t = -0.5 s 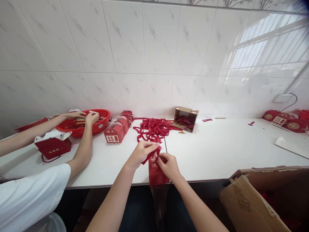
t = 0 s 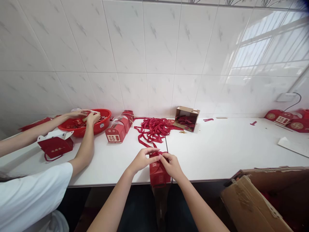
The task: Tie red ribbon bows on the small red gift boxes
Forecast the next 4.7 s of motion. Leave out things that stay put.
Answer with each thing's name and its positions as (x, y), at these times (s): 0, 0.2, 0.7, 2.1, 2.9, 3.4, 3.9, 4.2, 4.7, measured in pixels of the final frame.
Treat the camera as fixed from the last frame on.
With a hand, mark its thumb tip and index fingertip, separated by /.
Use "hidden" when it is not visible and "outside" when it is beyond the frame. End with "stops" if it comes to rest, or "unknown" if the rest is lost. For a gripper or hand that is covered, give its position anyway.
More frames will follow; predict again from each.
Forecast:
red ribbon bow: (157, 155) (158, 155) (156, 156) (160, 161) (159, 161) (157, 162) (158, 161) (158, 161) (158, 163)
left hand: (160, 154)/(160, 150) (157, 158)/(158, 156) (156, 159)/(157, 159) (157, 159)/(158, 160) (157, 162)/(158, 163) (151, 157)/(151, 158) (152, 163)/(155, 161) (156, 164)/(155, 163) (153, 170)/(151, 164)
right hand: (160, 155)/(160, 163) (160, 155)/(160, 158) (159, 158)/(158, 157) (167, 159)/(165, 154) (162, 159)/(161, 160) (165, 165)/(154, 168) (164, 166)/(154, 169) stops

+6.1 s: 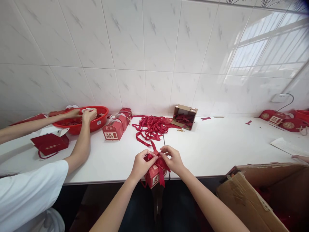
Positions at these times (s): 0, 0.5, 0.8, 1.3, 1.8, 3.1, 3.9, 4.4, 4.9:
small red gift box: (155, 173) (156, 171) (156, 171) (155, 171) (155, 171) (156, 170) (214, 138) (232, 128) (232, 128)
red ribbon bow: (158, 159) (158, 158) (158, 158) (158, 158) (158, 161) (155, 158) (216, 131) (232, 121) (232, 121)
left hand: (157, 156)/(155, 158) (157, 160)/(154, 158) (157, 160)/(155, 158) (158, 156)/(156, 159) (157, 161)/(154, 166) (153, 152)/(150, 160) (143, 157)/(142, 153) (143, 159)/(143, 159) (149, 160)/(146, 151)
right hand: (162, 153)/(160, 152) (163, 151)/(163, 149) (164, 152)/(163, 155) (164, 152)/(164, 154) (165, 154)/(164, 155) (156, 161)/(155, 163) (221, 131)/(227, 130) (181, 147)/(184, 142) (162, 152)/(165, 142)

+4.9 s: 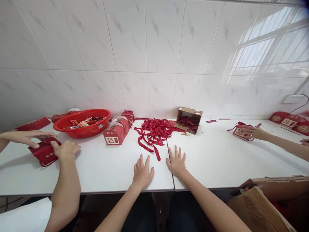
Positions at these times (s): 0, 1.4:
pile of red ribbons: (156, 130) (153, 122)
left hand: (152, 167)/(149, 157) (153, 125)/(150, 118)
right hand: (166, 159)/(169, 148) (154, 125)/(154, 120)

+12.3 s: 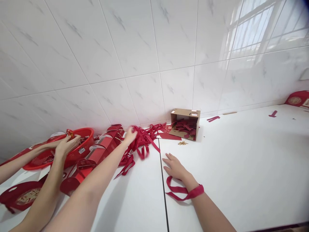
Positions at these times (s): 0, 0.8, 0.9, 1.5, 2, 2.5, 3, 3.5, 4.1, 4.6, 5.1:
pile of red ribbons: (139, 140) (133, 142) stops
long red ribbon strip: (181, 192) (168, 190) (167, 188) (165, 193) stops
left hand: (144, 131)/(142, 135) (138, 195)/(140, 196) (125, 198)/(127, 199) (119, 202)/(121, 204) (120, 205)/(122, 206) (119, 206)/(123, 206) (121, 207)/(125, 206) stops
right hand: (165, 168)/(162, 160) (169, 168)/(166, 167) (169, 167)/(166, 166) (168, 168)/(166, 168) stops

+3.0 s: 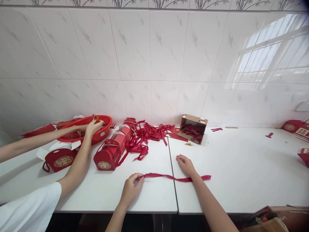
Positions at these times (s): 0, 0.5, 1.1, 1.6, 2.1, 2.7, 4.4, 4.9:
long red ribbon strip: (174, 178) (174, 179) (174, 178) (174, 178) (174, 178) (174, 177) (178, 202) (173, 205)
left hand: (143, 177)/(145, 178) (144, 177)/(145, 178) (143, 178)/(145, 179) (144, 177)/(145, 178) (144, 177)/(145, 179) (143, 177)/(144, 177) (165, 230)/(163, 228) unknown
right hand: (178, 159)/(176, 160) (178, 159)/(176, 159) (178, 159)/(176, 159) (178, 159)/(176, 159) (178, 159)/(176, 159) (178, 158)/(175, 159) (181, 192)/(181, 198) (209, 183)/(207, 182)

